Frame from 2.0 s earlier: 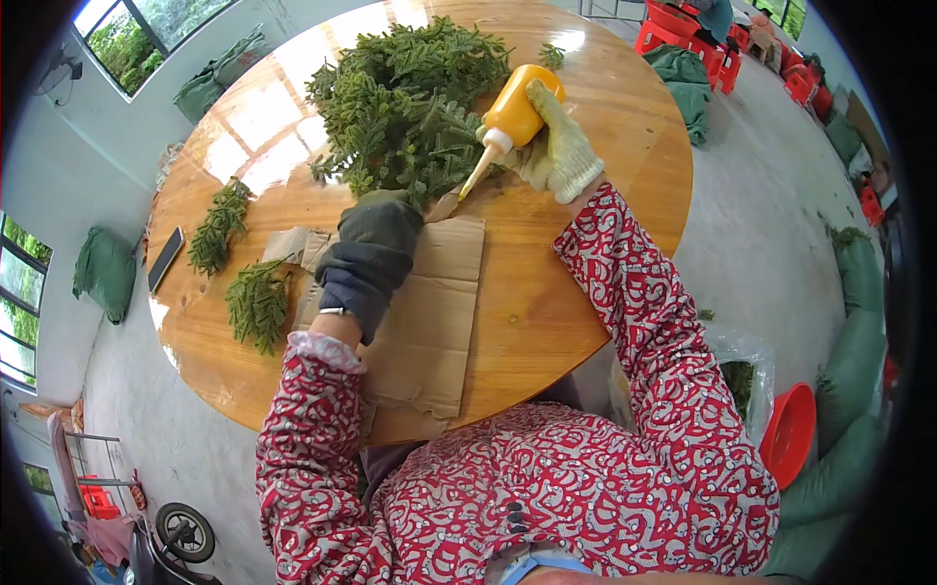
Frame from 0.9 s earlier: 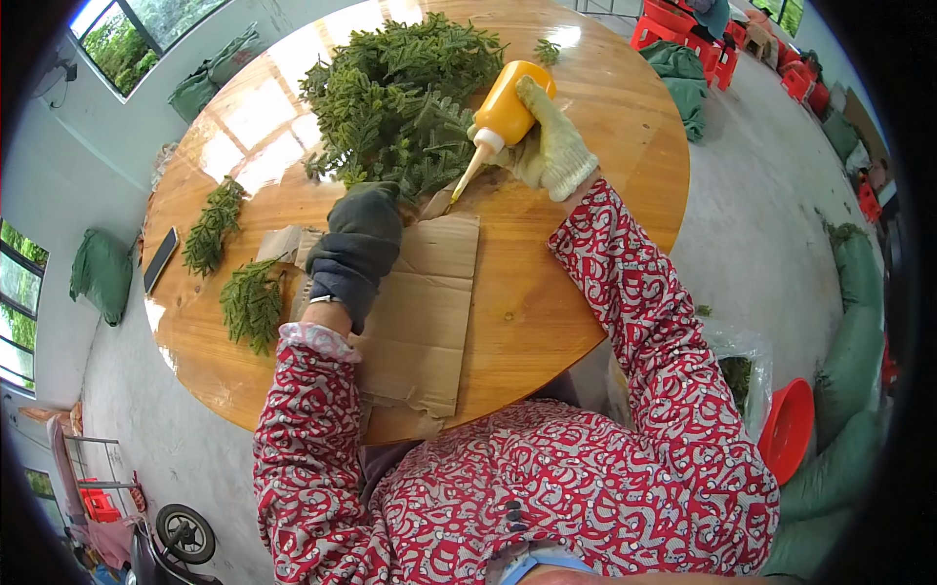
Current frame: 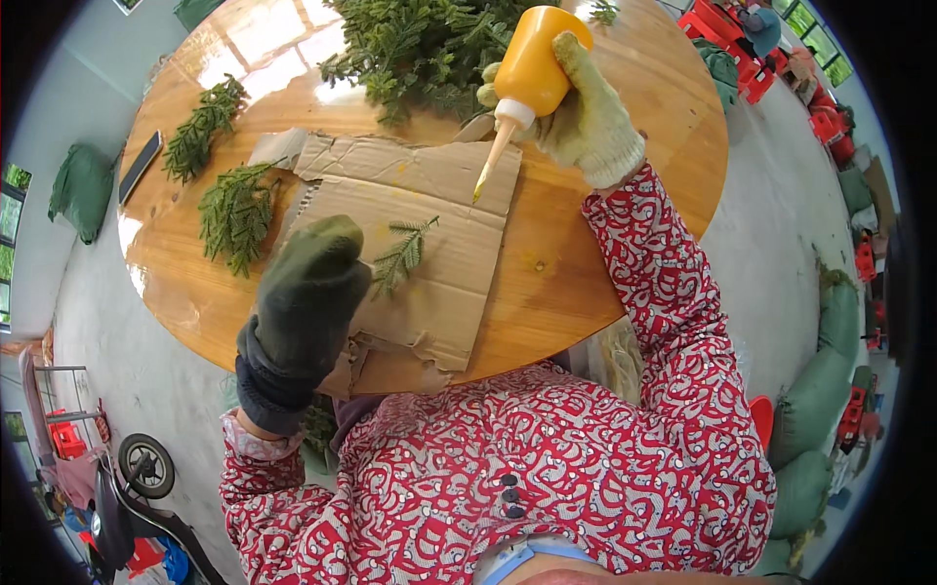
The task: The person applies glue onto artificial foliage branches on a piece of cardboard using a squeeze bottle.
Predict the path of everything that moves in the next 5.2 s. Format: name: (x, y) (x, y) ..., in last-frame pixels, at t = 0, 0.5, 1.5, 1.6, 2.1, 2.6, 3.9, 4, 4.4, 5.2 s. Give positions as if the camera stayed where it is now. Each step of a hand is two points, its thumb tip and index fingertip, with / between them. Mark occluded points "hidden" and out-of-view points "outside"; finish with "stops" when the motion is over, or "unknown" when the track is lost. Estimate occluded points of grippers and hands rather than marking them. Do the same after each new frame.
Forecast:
yellow glue squeeze bottle: (536, 70) (514, 99) hidden hidden hidden (511, 94) (538, 81) (532, 80) (538, 79) (550, 62)
small artificial fir sprig: (404, 252) (412, 255) (419, 255) (419, 256) (417, 255) (417, 255) (424, 252) (418, 254) (417, 248) hidden
left hand: (361, 285)/(364, 266) (383, 300)/(393, 283) (393, 299)/(404, 281) (392, 300)/(404, 283) (392, 298)/(405, 276) (391, 300)/(403, 279) (391, 305)/(403, 282) (390, 306)/(400, 281) (391, 299)/(401, 267) (209, 132)/(214, 123)
right hand: (567, 41)/(513, 42) (543, 75)/(490, 63) unknown

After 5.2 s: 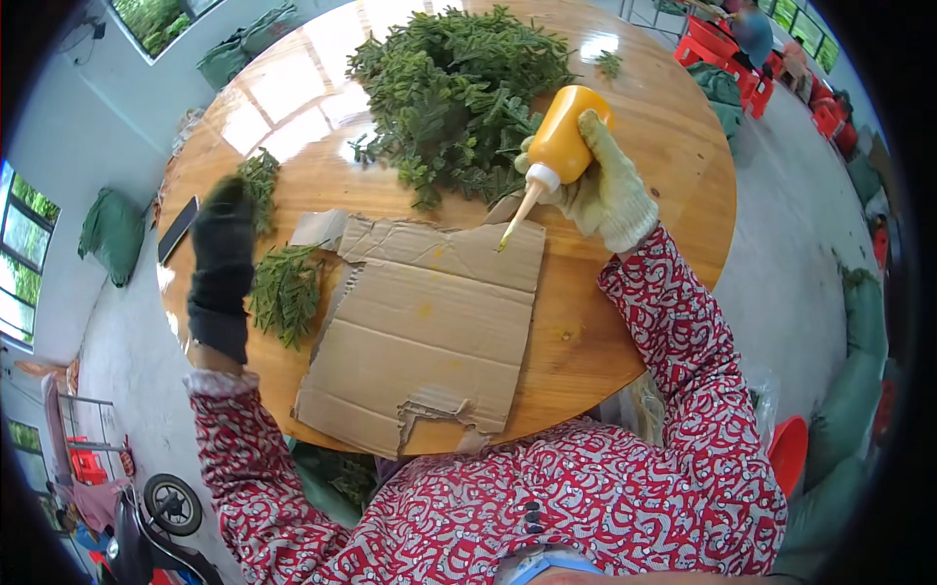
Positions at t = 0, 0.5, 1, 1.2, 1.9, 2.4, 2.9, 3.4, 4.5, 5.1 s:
yellow glue squeeze bottle: (564, 139) (564, 138) (561, 134) (561, 135) (545, 150) (540, 164) (533, 189) (529, 186) (530, 180) hidden
artificial fir sprig: hidden hidden hidden (409, 177) (452, 307) (458, 316) (460, 314) (466, 300) (471, 302) (474, 301)
left hand: (261, 209)/(264, 200) (425, 200)/(421, 197) (411, 213)/(415, 202) (396, 227)/(404, 213) (408, 365)/(415, 348) (436, 390)/(447, 371) (439, 384)/(447, 368) (428, 377)/(436, 349) (442, 364)/(454, 339) (444, 366)/(454, 337)
right hand: (591, 118)/(555, 125) (589, 113)/(547, 119) (584, 112)/(542, 119) (587, 114)/(546, 120) (567, 128)/(529, 133) (562, 146)/(529, 140) (550, 181)/(514, 151) (540, 174)/(511, 158) (568, 156)/(530, 131) unknown

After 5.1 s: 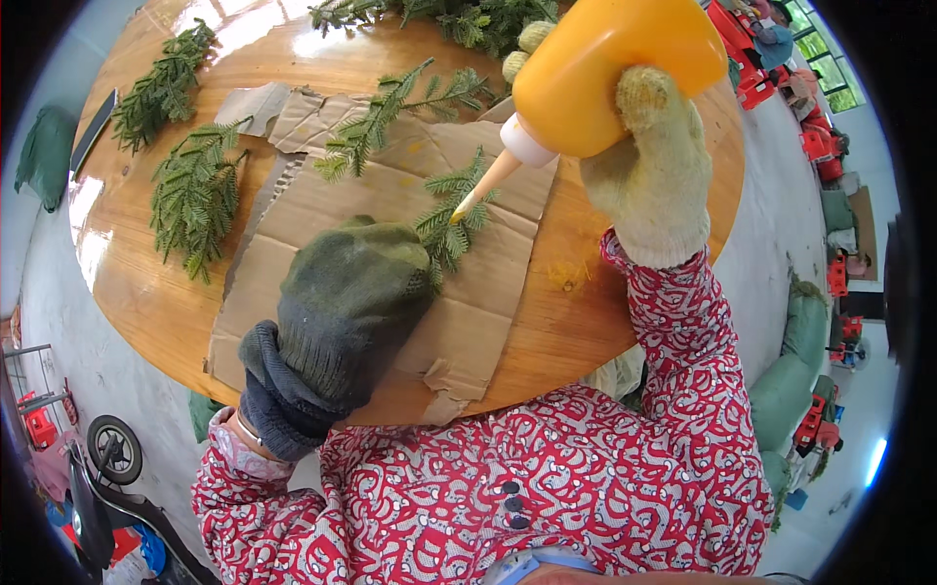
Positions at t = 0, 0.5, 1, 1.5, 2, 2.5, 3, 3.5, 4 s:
yellow glue squeeze bottle: hidden hidden (619, 63) (622, 62) (623, 57) (629, 55) (626, 54) (626, 52) (585, 44)
artificial fir sprig: (452, 221) (449, 219) (451, 220) (452, 222) (454, 223) (456, 223) (457, 221) (458, 219) (442, 205)

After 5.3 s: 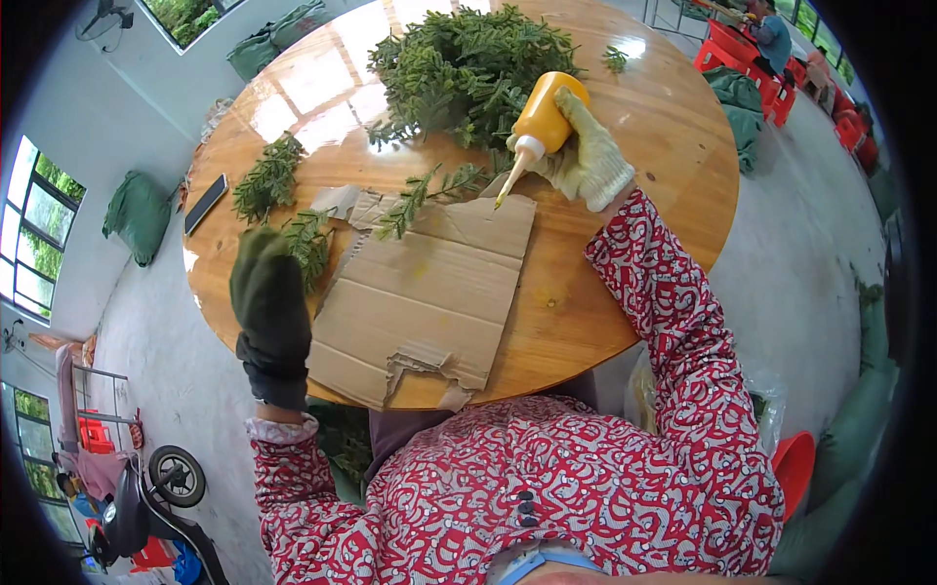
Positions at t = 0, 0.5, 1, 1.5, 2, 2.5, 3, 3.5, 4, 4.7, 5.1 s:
yellow glue squeeze bottle: (546, 117) (552, 121) (547, 118) (546, 119) (537, 126) (526, 147) (529, 150) (534, 156) (541, 151) (528, 159) (530, 158)
light-tipped artificial fir sprig: (408, 203) (408, 203) (427, 198) (442, 234) (492, 273) stops
left hand: (308, 249)/(302, 231) (401, 236)/(398, 234) (403, 229)/(400, 228) (393, 272)/(404, 254) (452, 362)/(465, 319) (458, 352)/(466, 322) (458, 356)/(471, 324) stops
right hand: (577, 99)/(550, 110) (573, 97)/(543, 107) (567, 94)/(539, 104) (568, 94)/(538, 102) (558, 101)/(521, 108) (534, 133)/(510, 123) (541, 139)/(512, 124) (542, 146)/(524, 127) (543, 140)/(538, 132) (536, 144)/(517, 132) (536, 143)/(521, 128)

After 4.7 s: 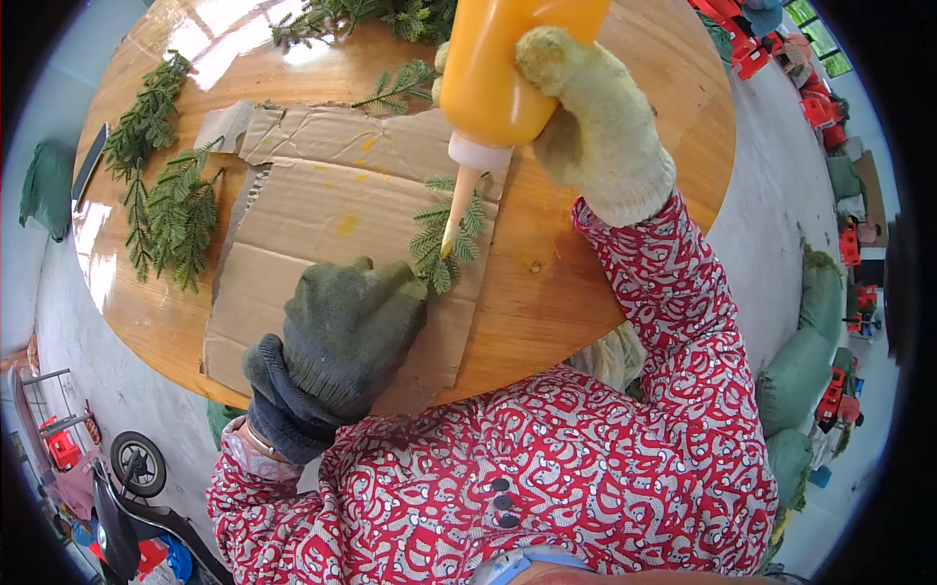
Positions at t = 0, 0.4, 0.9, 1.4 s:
yellow glue squeeze bottle: (509, 61) (512, 59) (528, 51) (540, 43)
right hand: (535, 41)/(491, 19) (532, 39)/(498, 13) (549, 26)/(514, 2) (550, 20)/outside

